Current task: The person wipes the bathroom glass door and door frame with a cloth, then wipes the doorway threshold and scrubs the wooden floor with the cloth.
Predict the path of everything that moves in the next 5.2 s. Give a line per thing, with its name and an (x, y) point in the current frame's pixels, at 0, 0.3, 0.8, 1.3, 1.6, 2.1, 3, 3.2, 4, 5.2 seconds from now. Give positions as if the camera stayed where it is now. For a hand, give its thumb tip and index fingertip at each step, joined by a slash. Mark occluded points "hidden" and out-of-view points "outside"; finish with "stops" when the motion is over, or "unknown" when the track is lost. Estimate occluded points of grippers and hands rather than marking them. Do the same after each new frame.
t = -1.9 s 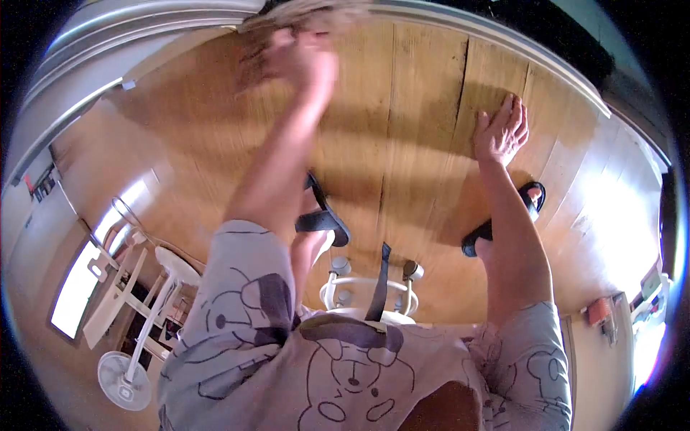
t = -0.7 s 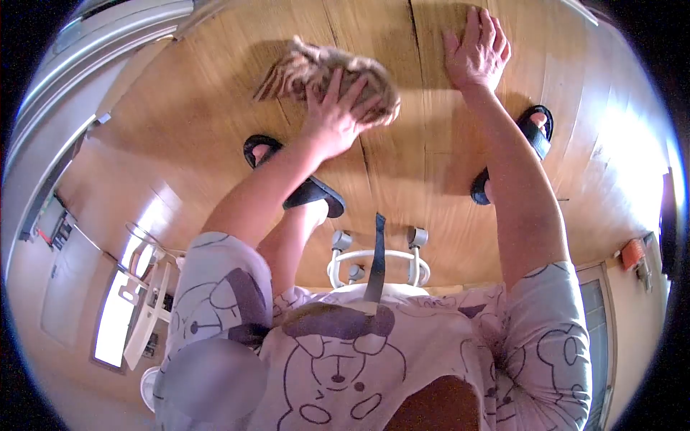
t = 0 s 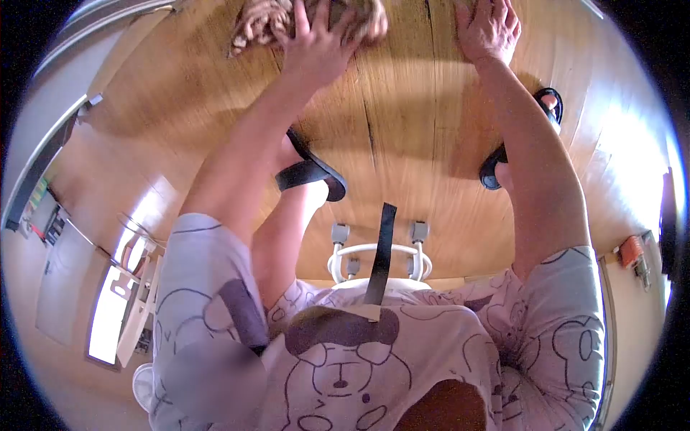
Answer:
brown striped cloth: (310, 22) (316, 36) (347, 118) (341, 52) outside (385, 54) outside (385, 77) outside (371, 22)
left hand: (358, 51)/(351, 19) (370, 80)/(376, 48) (360, 172)/(349, 145) (343, 92)/(333, 64) outside (386, 88)/(382, 66) outside (387, 91)/(381, 83) (390, 4)/(380, 20) (374, 40)/(362, 31)
right hand: (468, 4)/outside (400, 47)/(412, 18) (364, 162)/(366, 129) (343, 84)/(358, 50) outside (391, 91)/(403, 60) outside (407, 86)/(419, 67) (408, 9)/outside (400, 27)/(407, 9)

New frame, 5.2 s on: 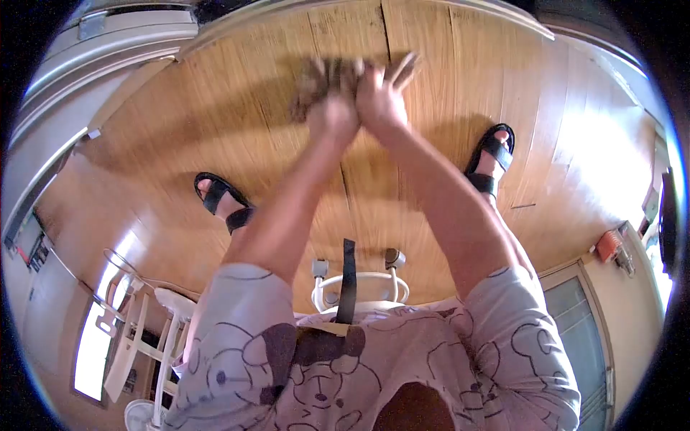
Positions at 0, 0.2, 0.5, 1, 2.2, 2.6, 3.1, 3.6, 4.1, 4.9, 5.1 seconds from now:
brown striped cloth: (347, 82) (338, 87) (320, 67) (320, 59) (319, 57) (320, 54) (294, 54) (313, 156) (311, 152) (312, 88) (320, 173)
left hand: (350, 98)/(340, 89) (339, 95)/(330, 87) (323, 83)/(317, 85) (321, 71)/(314, 73) (322, 79)/(314, 80) (321, 83)/(317, 76) (292, 87)/(286, 68) (312, 174)/(304, 147) (314, 167)/(308, 155) (303, 117)/(295, 108) (317, 192)/(315, 182)
right hand: (370, 86)/(376, 68) (349, 81)/(353, 63) (337, 78)/(339, 63) (335, 66)/(342, 55) (335, 70)/(339, 52) (335, 69)/(335, 50) (297, 59)/(302, 43) (316, 160)/(312, 136) (324, 166)/(328, 150) (327, 105)/(336, 84) (334, 187)/(337, 173)

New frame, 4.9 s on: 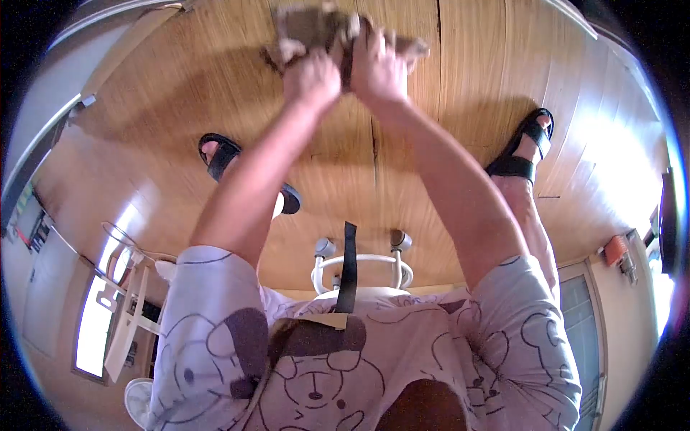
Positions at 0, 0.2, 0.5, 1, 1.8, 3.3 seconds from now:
brown striped cloth: (340, 41) (341, 137) (327, 91) outside (220, 20) (232, 57)
left hand: (327, 73)/(317, 63) (337, 159)/(335, 148) (308, 104)/(312, 89) (310, 4)/outside (230, 19)/(205, 5) (265, 83)/(258, 52)
right hand: (357, 59)/(368, 38) (357, 153)/(361, 138) (341, 97)/(342, 80) (378, 29)/(401, 2) (378, 32)/(404, 1) (364, 48)/(391, 23)

